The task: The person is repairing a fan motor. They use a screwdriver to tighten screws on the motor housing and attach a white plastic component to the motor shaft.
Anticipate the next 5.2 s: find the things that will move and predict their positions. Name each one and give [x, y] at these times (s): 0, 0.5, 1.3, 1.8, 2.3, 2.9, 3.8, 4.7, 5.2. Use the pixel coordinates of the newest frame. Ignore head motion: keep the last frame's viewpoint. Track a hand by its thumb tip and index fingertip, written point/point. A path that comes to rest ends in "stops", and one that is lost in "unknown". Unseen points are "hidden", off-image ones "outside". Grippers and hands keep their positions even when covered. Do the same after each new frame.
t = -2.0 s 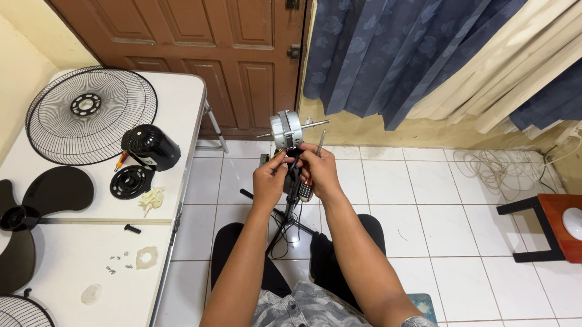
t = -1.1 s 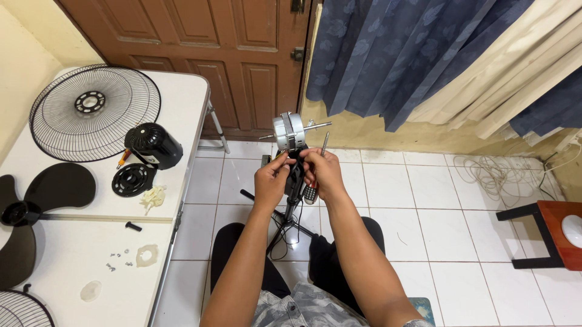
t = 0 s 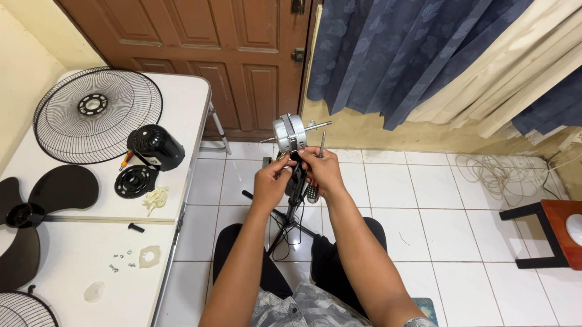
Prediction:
red and white handled screwdriver: [316, 176] [316, 174] [334, 186] [330, 185] [326, 182] [328, 184] [319, 187] [321, 174] [308, 172]
silver fan motor on black stand: [289, 134] [289, 129] [301, 137] [295, 139] [292, 138] [294, 140] [285, 137] [283, 132] [284, 131]
left hand: [289, 170]/[289, 155] [287, 141]/[280, 108] [313, 149]/[304, 121] [309, 144]/[297, 125] [296, 136]/[295, 114] [306, 152]/[295, 120] [297, 147]/[279, 110] [275, 148]/[269, 149] [280, 150]/[280, 151]
right hand: [302, 151]/[303, 152] [299, 150]/[299, 152] [330, 181]/[331, 159] [326, 182]/[324, 169] [320, 188]/[322, 172] [326, 196]/[329, 168] [312, 194]/[316, 174] [316, 157]/[311, 166] [299, 151]/[296, 148]

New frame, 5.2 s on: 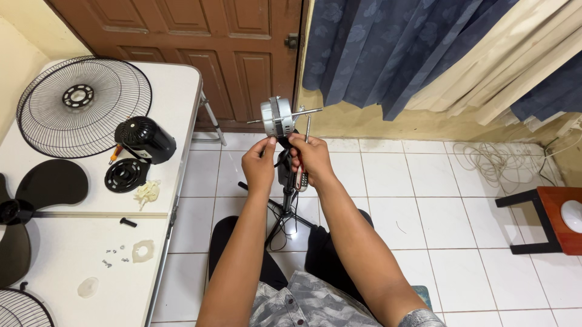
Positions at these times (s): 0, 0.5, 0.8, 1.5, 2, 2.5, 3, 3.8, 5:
red and white handled screwdriver: [303, 162] [303, 157] [304, 158] [304, 160] [304, 160] [305, 160] [306, 158] [294, 170] [246, 173]
left hand: [273, 140]/[273, 140] [277, 142]/[277, 140] [279, 142]/[278, 139] [279, 143]/[279, 140] [279, 143]/[280, 141] [277, 141]/[279, 142] [279, 142]/[277, 140] [288, 179]/[275, 163] [240, 182]/[232, 172]
right hand: [292, 140]/[289, 137] [291, 135]/[292, 140] [294, 136]/[295, 135] [294, 137]/[292, 138] [294, 140]/[292, 137] [291, 137]/[291, 139] [291, 135]/[292, 138] [302, 153]/[294, 151] [286, 141]/[286, 98]

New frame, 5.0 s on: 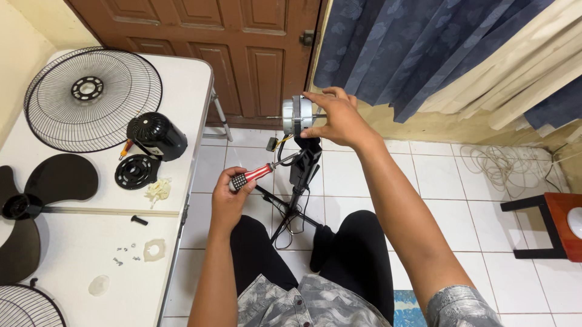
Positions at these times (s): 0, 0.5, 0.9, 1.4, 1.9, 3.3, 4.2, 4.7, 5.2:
red and white handled screwdriver: [260, 172] [262, 158] [263, 156] [263, 155] [263, 155] [260, 155] [254, 156] stops
left hand: [254, 181]/[246, 170] [250, 166]/[243, 159] [254, 164]/[245, 157] [254, 163]/[246, 157] [254, 162]/[246, 155] [239, 151]/[240, 157] [237, 154]/[239, 157] [235, 155]/[238, 156] [243, 159]/[249, 163]
right hand: [303, 140]/[304, 96] [317, 137]/[304, 95] [317, 137]/[302, 95] [316, 135]/[304, 93] [316, 136]/[303, 93] [311, 137]/[309, 139] [305, 138]/[303, 139] stops

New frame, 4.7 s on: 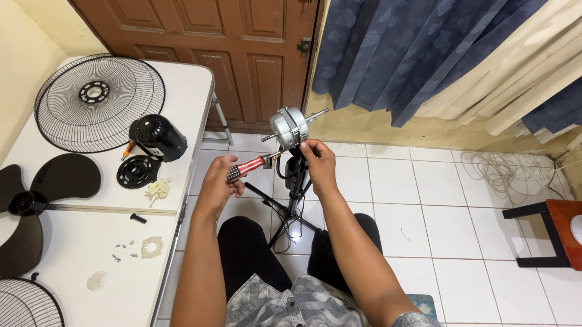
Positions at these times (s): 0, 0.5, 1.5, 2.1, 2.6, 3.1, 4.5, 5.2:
left hand: [233, 160]/[237, 161] [241, 164]/[247, 168] [260, 169]/[264, 173] [258, 170]/[262, 170] [256, 169]/[259, 166] [258, 164]/[258, 170] [262, 163]/[260, 167] [265, 163]/[262, 164]

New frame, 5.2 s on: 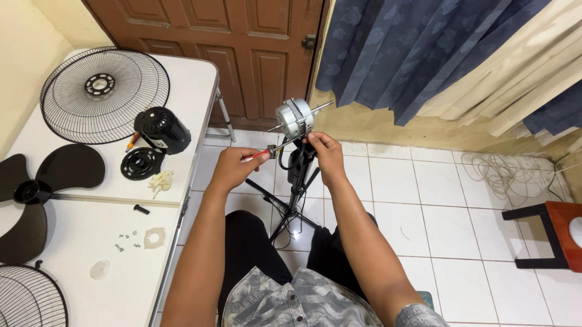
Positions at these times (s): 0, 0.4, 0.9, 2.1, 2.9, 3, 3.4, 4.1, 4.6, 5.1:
red and white handled screwdriver: [263, 153] [257, 160] [231, 188] [154, 215] [153, 223] stops
silver fan motor on black stand: [295, 119] [292, 121] [294, 118] [294, 118] [294, 118] [294, 118] [294, 118] [306, 127] [319, 129] [322, 129]
left hand: [268, 156]/[265, 157] [259, 165]/[256, 164] [231, 195]/[230, 187] [138, 249]/[128, 243] [155, 213]/[148, 206] [168, 197]/[162, 189] [255, 144]/[249, 130] [316, 136]/[304, 114] [334, 137]/[315, 114] [338, 132]/[317, 114]
right hand: [310, 135]/[305, 137] [310, 145]/[309, 135] [273, 187]/[271, 182] [162, 223]/[160, 215] [184, 204]/[181, 184] [207, 188]/[206, 169] [300, 151]/[305, 140] [312, 156]/[328, 135] [326, 166]/[346, 149] [313, 175]/[328, 162]

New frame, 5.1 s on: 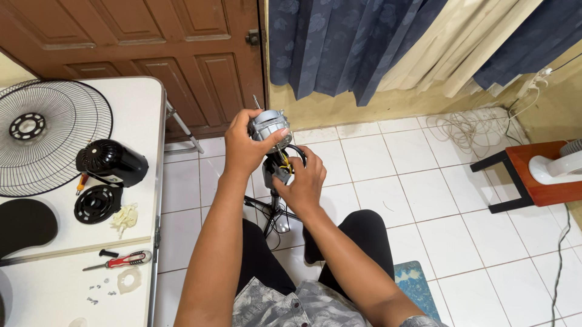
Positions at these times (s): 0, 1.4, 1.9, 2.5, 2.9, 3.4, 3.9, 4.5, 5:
left hand: [286, 131]/[261, 116] [280, 138]/[259, 122] [285, 159]/[258, 138] [280, 169]/[264, 144] [283, 164]/[275, 143] [282, 162]/[272, 139] [254, 192]/[249, 175] [218, 210]/[213, 192] [166, 239]/[159, 223]
right hand: [275, 177]/[287, 162] [287, 160]/[293, 138] [278, 169]/[287, 136] [269, 183]/[270, 156] [271, 174]/[276, 154] [273, 179]/[277, 159] [312, 184]/[324, 154] [295, 183]/[299, 174] [222, 212]/[221, 206]

